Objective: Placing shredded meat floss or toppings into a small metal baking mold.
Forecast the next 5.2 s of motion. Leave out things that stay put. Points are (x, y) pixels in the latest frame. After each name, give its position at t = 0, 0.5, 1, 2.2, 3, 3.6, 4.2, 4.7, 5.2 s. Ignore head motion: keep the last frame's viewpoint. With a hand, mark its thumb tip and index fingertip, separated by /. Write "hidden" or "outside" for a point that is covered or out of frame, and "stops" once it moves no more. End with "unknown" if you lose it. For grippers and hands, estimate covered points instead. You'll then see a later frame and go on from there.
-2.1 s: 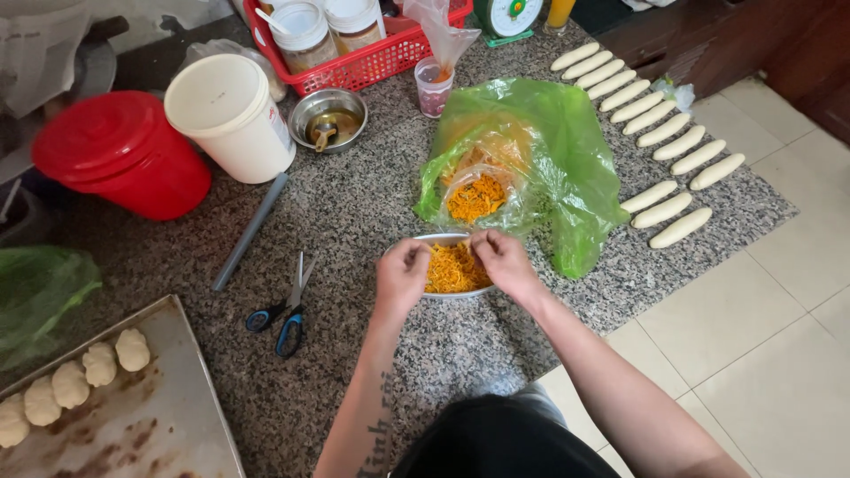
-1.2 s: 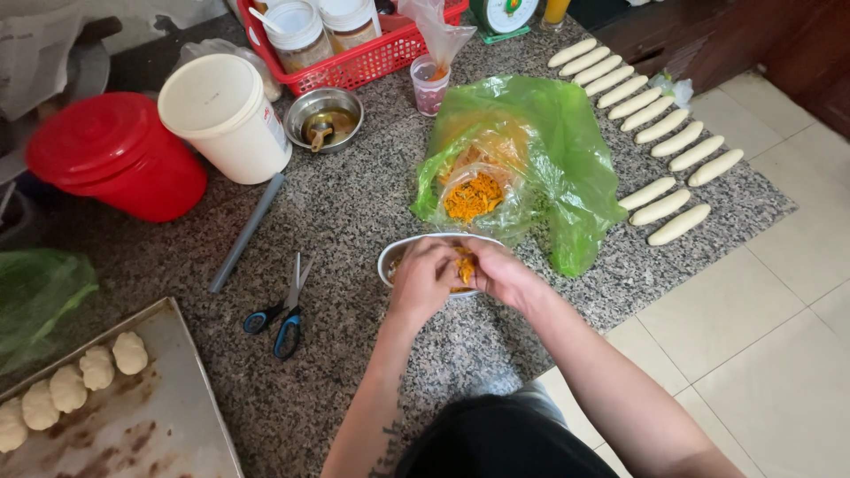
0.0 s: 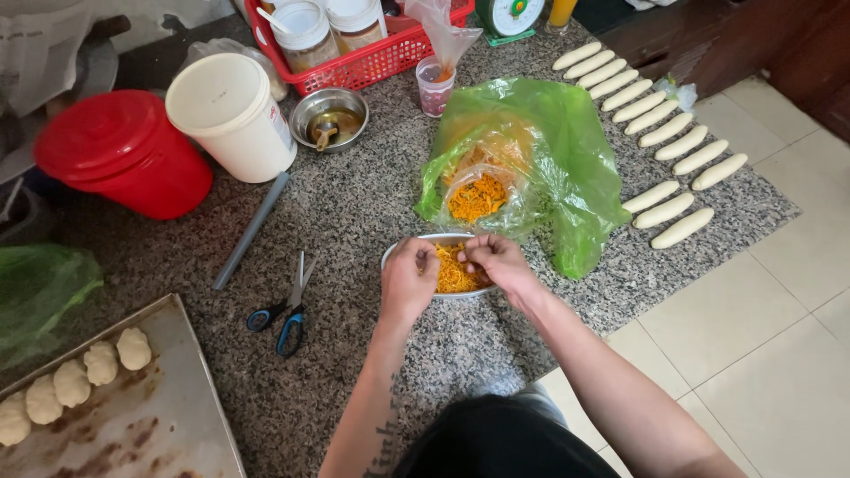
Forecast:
left hand: (434, 257)/(433, 257) (439, 256)/(441, 260) (446, 262)/(447, 257) (435, 265)/(434, 263) (443, 275)/(442, 277) (451, 268)/(449, 267) (450, 267)/(448, 266) (449, 268)/(443, 265) (431, 264)/(428, 260)
right hand: (467, 248)/(464, 248) (452, 270)/(450, 265) (461, 264)/(454, 257) (479, 229)/(470, 243) (465, 259)/(464, 256) (459, 268)/(457, 264) (457, 269)/(464, 268) (459, 267)/(465, 267) (468, 260)/(464, 259)

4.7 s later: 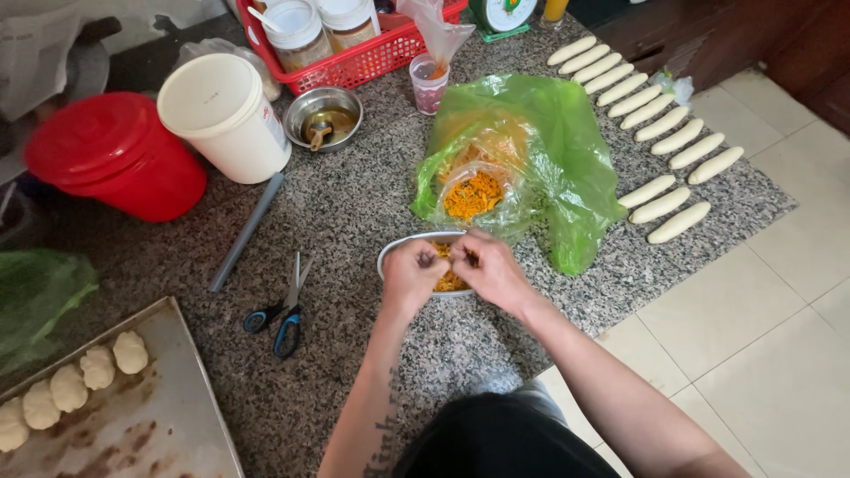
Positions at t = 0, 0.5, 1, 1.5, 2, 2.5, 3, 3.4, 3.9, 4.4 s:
oval metal baking mold: (445, 264) (445, 264) (445, 264) (447, 277) (438, 289) (448, 273) stops
clump of orange meat floss: (448, 263) (445, 265) (453, 264) (497, 267) (490, 273) (471, 268) (459, 272) stops
left hand: (444, 266)/(438, 262) (426, 262)/(424, 258) (439, 261)/(442, 246) (433, 297)/(434, 283) (422, 302)/(424, 288) (465, 271)/(465, 253) (450, 267)/(450, 265) (435, 259)/(438, 258) (454, 268)/(450, 253) (453, 265)/(454, 261)
right hand: (454, 264)/(460, 265) (463, 257)/(459, 256) (468, 232)/(446, 242) (498, 242)/(483, 248) (495, 253)/(474, 255) (481, 259)/(463, 243) (463, 263)/(455, 251) (468, 255)/(468, 245) (464, 257)/(458, 239) (452, 266)/(453, 245)

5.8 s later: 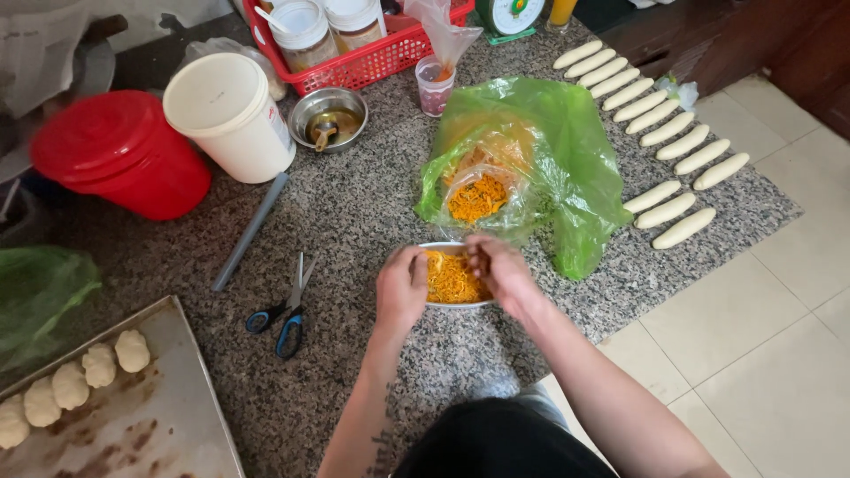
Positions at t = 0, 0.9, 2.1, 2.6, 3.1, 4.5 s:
left hand: (426, 256)/(427, 255) (445, 260)/(445, 258) (446, 260)/(449, 259) (444, 266)/(445, 265) (431, 262)/(436, 259) (452, 271)/(449, 269)
right hand: (489, 241)/(474, 235) (455, 260)/(450, 263) (454, 255)/(452, 248) (451, 262)/(449, 256) (468, 253)/(463, 248) (457, 261)/(453, 265)

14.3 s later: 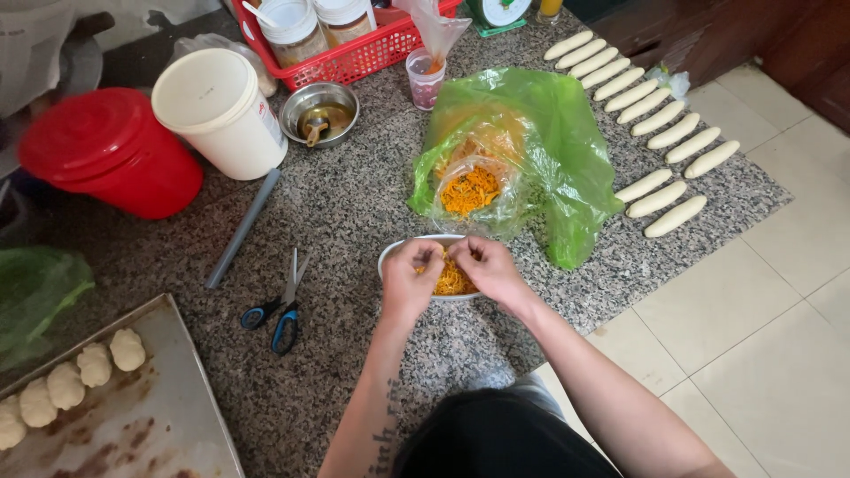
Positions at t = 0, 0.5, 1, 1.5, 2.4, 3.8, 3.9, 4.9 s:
left hand: (442, 256)/(444, 252) (424, 259)/(423, 250) (436, 265)/(434, 249) (442, 253)/(445, 249) (443, 253)/(441, 252) (447, 257)/(447, 258) (442, 257)/(443, 256) (429, 247)/(433, 242)
right hand: (456, 253)/(450, 260) (463, 257)/(456, 254) (485, 226)/(455, 236) (460, 235)/(448, 249) (447, 254)/(447, 243) (460, 242)/(454, 243) (467, 236)/(462, 236) (475, 236)/(473, 231)

